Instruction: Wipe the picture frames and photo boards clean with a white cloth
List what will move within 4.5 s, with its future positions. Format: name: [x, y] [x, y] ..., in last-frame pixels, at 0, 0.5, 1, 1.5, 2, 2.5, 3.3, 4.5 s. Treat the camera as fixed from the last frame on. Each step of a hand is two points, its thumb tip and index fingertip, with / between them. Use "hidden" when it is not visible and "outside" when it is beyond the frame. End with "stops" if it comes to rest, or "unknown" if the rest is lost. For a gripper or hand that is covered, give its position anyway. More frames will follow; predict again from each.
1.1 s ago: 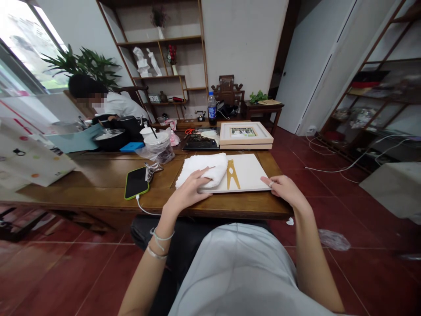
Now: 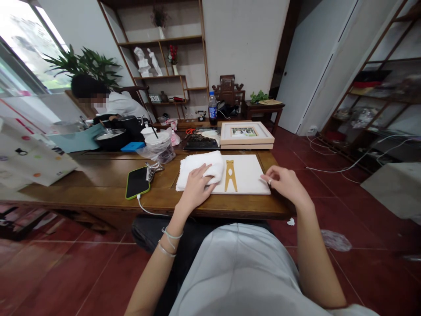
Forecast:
white cloth: [201, 169] [200, 170] [210, 158] [211, 156] [207, 176] [210, 161] [214, 190] [224, 190]
left hand: [213, 183]/[215, 179] [203, 183]/[213, 175] [210, 166]/[219, 162] [215, 167]/[223, 162] [207, 188]/[220, 186] [217, 172]/[224, 167] [222, 209]/[230, 208] [231, 211]/[242, 209]
right hand: [262, 174]/[267, 178] [247, 166]/[244, 160] [246, 167]/[242, 161] [243, 169]/[241, 161] [242, 170]/[241, 160] [243, 169]/[241, 161] [245, 167]/[242, 160] [248, 168]/[243, 162]

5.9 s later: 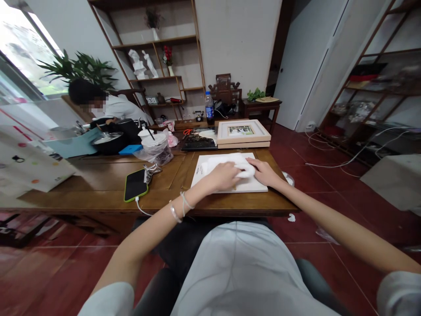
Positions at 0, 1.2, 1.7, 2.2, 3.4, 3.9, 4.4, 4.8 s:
white cloth: [230, 169] [201, 160] [202, 187] [212, 157] [235, 175] [233, 175] [226, 161] [232, 190]
left hand: [243, 182]/[243, 179] [213, 169]/[215, 167] [215, 203]/[213, 205] [227, 163]/[229, 163] [252, 191]/[253, 185] [245, 188]/[247, 184] [241, 172]/[244, 167] [243, 211]/[250, 208]

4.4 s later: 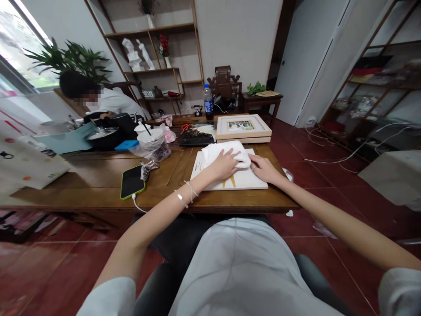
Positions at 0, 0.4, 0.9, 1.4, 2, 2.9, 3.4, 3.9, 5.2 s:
white cloth: [225, 157] [231, 187] [220, 153] [225, 185] [214, 153] [201, 178] [207, 151] [234, 147] [208, 153]
left hand: [240, 168]/[244, 163] [243, 208]/[250, 205] [234, 163]/[236, 157] [236, 208]/[240, 202] [230, 160]/[230, 156] [207, 195]/[213, 194] [218, 151]/[217, 150] [245, 152]/[241, 150] [221, 162]/[224, 160]

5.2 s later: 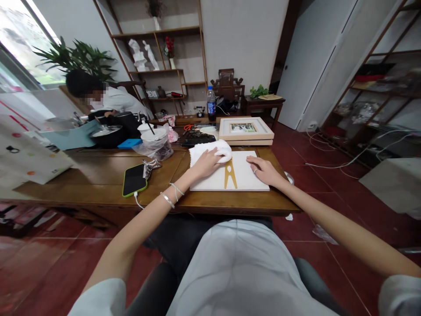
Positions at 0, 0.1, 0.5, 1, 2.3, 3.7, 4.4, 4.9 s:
white cloth: [210, 154] [213, 157] [213, 182] [217, 154] [231, 167] [240, 188] [240, 150] [199, 153]
left hand: [223, 163]/[226, 161] [227, 167]/[229, 165] [226, 198]/[227, 196] [233, 162]/[234, 159] [244, 181]/[248, 179] [249, 205]/[252, 203] [246, 158]/[246, 159] [203, 160]/[206, 161]

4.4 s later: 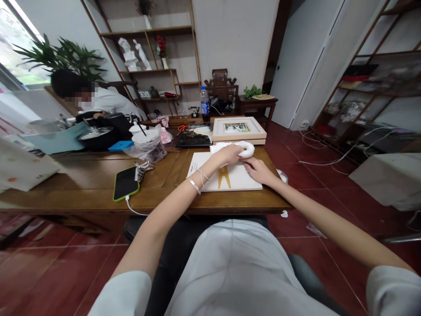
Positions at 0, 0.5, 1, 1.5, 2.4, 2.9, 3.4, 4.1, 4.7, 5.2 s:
white cloth: [234, 150] [193, 153] [196, 181] [203, 159] [197, 182] [203, 155] [206, 184] [208, 156] [219, 176] [218, 153]
left hand: [240, 157]/[239, 159] [197, 161]/[200, 162] [202, 189]/[207, 196] [211, 167]/[217, 166] [207, 197]/[211, 197] [215, 164]/[217, 161] [215, 198]/[220, 199] [221, 164]/[223, 165] [226, 191]/[234, 191] [231, 159]/[231, 159]

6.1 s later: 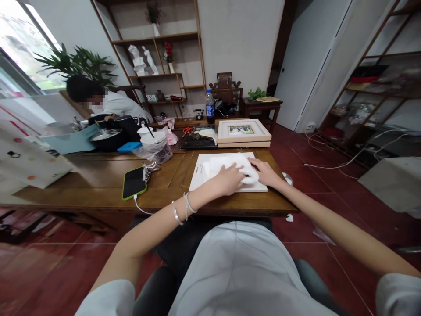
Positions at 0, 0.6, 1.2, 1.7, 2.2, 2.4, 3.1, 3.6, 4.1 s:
white cloth: [231, 171] [228, 162] [233, 173] [240, 153] [211, 156] [199, 158] [200, 179] [206, 156] [202, 183]
left hand: [242, 183]/[245, 180] [240, 173]/[244, 168] [246, 183]/[246, 181] [250, 162]/[250, 162] [220, 161]/[218, 163] [208, 162]/[207, 163] [203, 189]/[208, 193] [221, 165]/[220, 160] [217, 200]/[214, 199]

